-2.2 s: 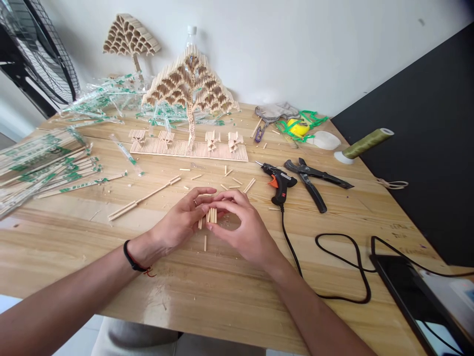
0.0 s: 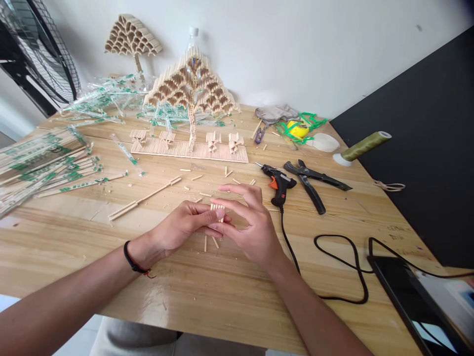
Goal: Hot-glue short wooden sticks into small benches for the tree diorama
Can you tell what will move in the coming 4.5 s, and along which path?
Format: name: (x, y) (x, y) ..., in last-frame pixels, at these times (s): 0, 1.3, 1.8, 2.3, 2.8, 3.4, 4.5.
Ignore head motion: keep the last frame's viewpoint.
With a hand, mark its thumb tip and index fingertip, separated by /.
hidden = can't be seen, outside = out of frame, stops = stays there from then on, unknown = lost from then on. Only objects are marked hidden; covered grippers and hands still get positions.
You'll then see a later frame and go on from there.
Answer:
bundle of short wooden sticks: (217, 211) (212, 208) (202, 198) (203, 198) (202, 198) (206, 202) (204, 196)
left hand: (229, 212)/(233, 227) (226, 209)/(230, 221) (216, 199)/(219, 205) (218, 201)/(214, 209) (217, 201)/(216, 208) (221, 205)/(219, 213) (219, 198)/(218, 208)
right hand: (212, 214)/(206, 203) (212, 216)/(210, 195) (242, 192)/(243, 181) (226, 196)/(222, 191) (226, 195)/(221, 195) (222, 198)/(215, 191) (214, 202)/(211, 193)

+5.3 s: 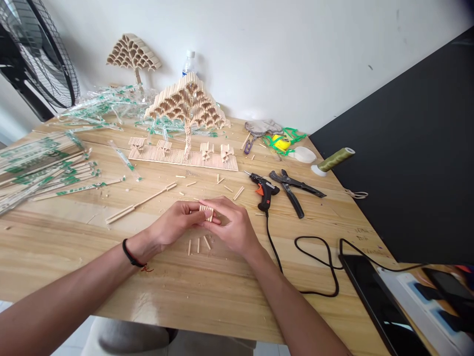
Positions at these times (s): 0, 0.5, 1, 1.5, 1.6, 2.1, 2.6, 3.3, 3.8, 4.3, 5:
bundle of short wooden sticks: (206, 212) (206, 215) (195, 198) (195, 198) (200, 204) (204, 208) (208, 216) (207, 218) (187, 196) (195, 204) (186, 192)
short wooden stick: (207, 242) (207, 242) (207, 242) (213, 215) (214, 210) hidden hidden hidden hidden hidden hidden
short wooden stick: (199, 245) (199, 245) (199, 245) (199, 245) (199, 245) (199, 245) (199, 245) (199, 245) (199, 245) (212, 216) hidden
left hand: (214, 213)/(218, 220) (216, 215)/(222, 225) (207, 199)/(210, 208) (208, 200)/(211, 209) (213, 207)/(216, 215) (218, 210)/(220, 222) (221, 218)/(227, 229) (223, 222)/(225, 231) (202, 195)/(205, 202) (210, 206)/(212, 213) (199, 191)/(202, 198)
right hand: (202, 218)/(196, 202) (202, 219)/(197, 205) (209, 232)/(207, 212) (209, 224)/(210, 213) (211, 215)/(213, 207) (200, 225)/(201, 202) (199, 226)/(196, 205) (200, 224)/(194, 208) (204, 243)/(208, 233) (212, 221)/(214, 216) (193, 249)/(191, 235)

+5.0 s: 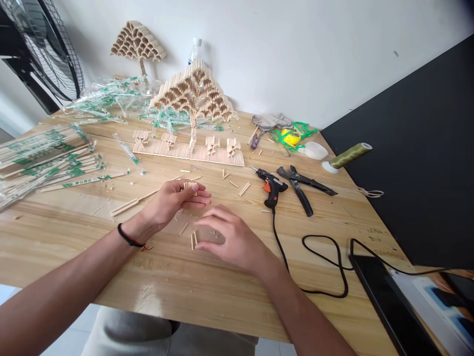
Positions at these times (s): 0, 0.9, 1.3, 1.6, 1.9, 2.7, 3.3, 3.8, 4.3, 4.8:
bundle of short wooden sticks: (190, 186) (204, 203) (208, 206) (206, 203) (203, 201) (186, 184) (203, 201) (203, 200) (184, 179) (186, 183)
two short wooden sticks: (194, 239) (214, 209) hidden hidden hidden hidden hidden hidden hidden hidden
left hand: (204, 185)/(206, 192) (219, 207)/(222, 214) (222, 209)/(223, 218) (220, 204)/(220, 215) (218, 201)/(215, 212) (202, 182)/(199, 187) (219, 202)/(216, 211) (217, 205)/(216, 212) (199, 179)/(196, 183) (202, 183)/(198, 186)
right hand: (196, 243)/(195, 229) (213, 213)/(212, 204) (210, 212)/(207, 204) (211, 210)/(205, 201) (212, 208)/(204, 195) (186, 230)/(178, 236) (214, 205)/(215, 204) (214, 206)/(209, 206) (205, 212)/(197, 196) (213, 206)/(205, 208)

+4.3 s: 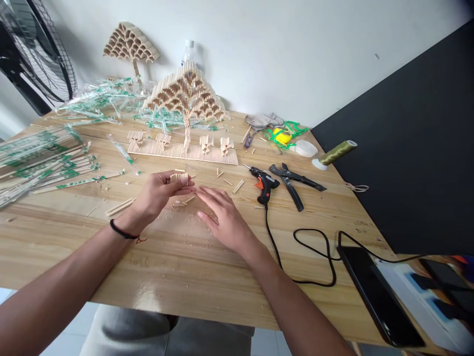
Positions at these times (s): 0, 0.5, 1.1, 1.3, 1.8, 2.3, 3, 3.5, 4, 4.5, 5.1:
bundle of short wooden sticks: (179, 178) (182, 182) (201, 200) (199, 200) (180, 178) (179, 177) (189, 188) (184, 183) (186, 187) (185, 187) (187, 191)
left hand: (194, 178)/(191, 182) (197, 181)/(193, 185) (214, 205)/(213, 209) (214, 207)/(212, 210) (192, 181)/(192, 184) (190, 179)/(191, 182) (202, 190)/(201, 196) (198, 187)/(197, 188) (199, 190)/(198, 192) (199, 193)/(197, 193) (202, 197)/(199, 196)
right hand: (201, 210)/(193, 194) (208, 204)/(200, 206) (209, 202)/(208, 200) (208, 201)/(207, 202) (202, 201)/(193, 202) (203, 193)/(197, 194) (200, 191)/(201, 194) (240, 188)/(231, 189) (359, 286)/(377, 281) (359, 284)/(383, 272) (404, 321)/(388, 318)

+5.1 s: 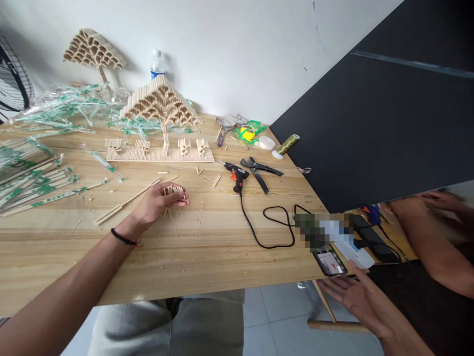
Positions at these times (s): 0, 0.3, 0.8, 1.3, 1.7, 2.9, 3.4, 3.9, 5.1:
bundle of short wooden sticks: (173, 191) (173, 189) (173, 189) (174, 190) (173, 190) (178, 194) (182, 193) (179, 190) (173, 203)
right hand: (340, 261)/(332, 262) (334, 259)/(331, 257) (327, 266)/(333, 262) stops

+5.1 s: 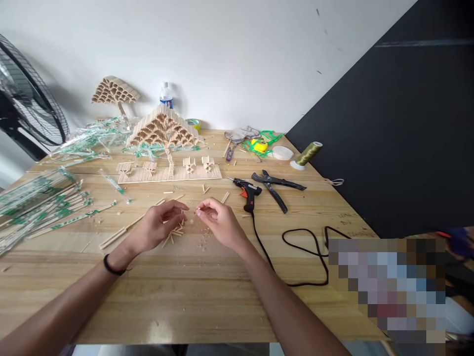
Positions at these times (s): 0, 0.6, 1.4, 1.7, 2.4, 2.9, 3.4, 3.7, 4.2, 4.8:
black hot glue gun: (248, 191) (248, 191) (248, 191) (248, 191) (247, 188) (239, 182) (236, 186) (240, 188) (226, 196) (231, 194)
pair of short wooden sticks: hidden (187, 220) (189, 221) (188, 222) (186, 222) (183, 217) (184, 218) (185, 216) (181, 213) (192, 229)
left hand: (188, 216)/(189, 211) (188, 225)/(196, 221) (193, 230)/(195, 224) (194, 232)/(195, 222) (188, 227)/(192, 218) (182, 221)/(188, 213) (185, 222)/(189, 215) (183, 220)/(189, 214) (184, 218)/(186, 208) (191, 233)/(196, 226)
right hand: (196, 211)/(197, 210) (186, 221)/(188, 215) (190, 219)/(191, 210) (188, 221)/(189, 213) (246, 189)/(249, 192) (237, 196)/(237, 196) (230, 190)/(229, 194) (228, 191)/(227, 197) (217, 198)/(222, 204) (217, 196)/(224, 206)

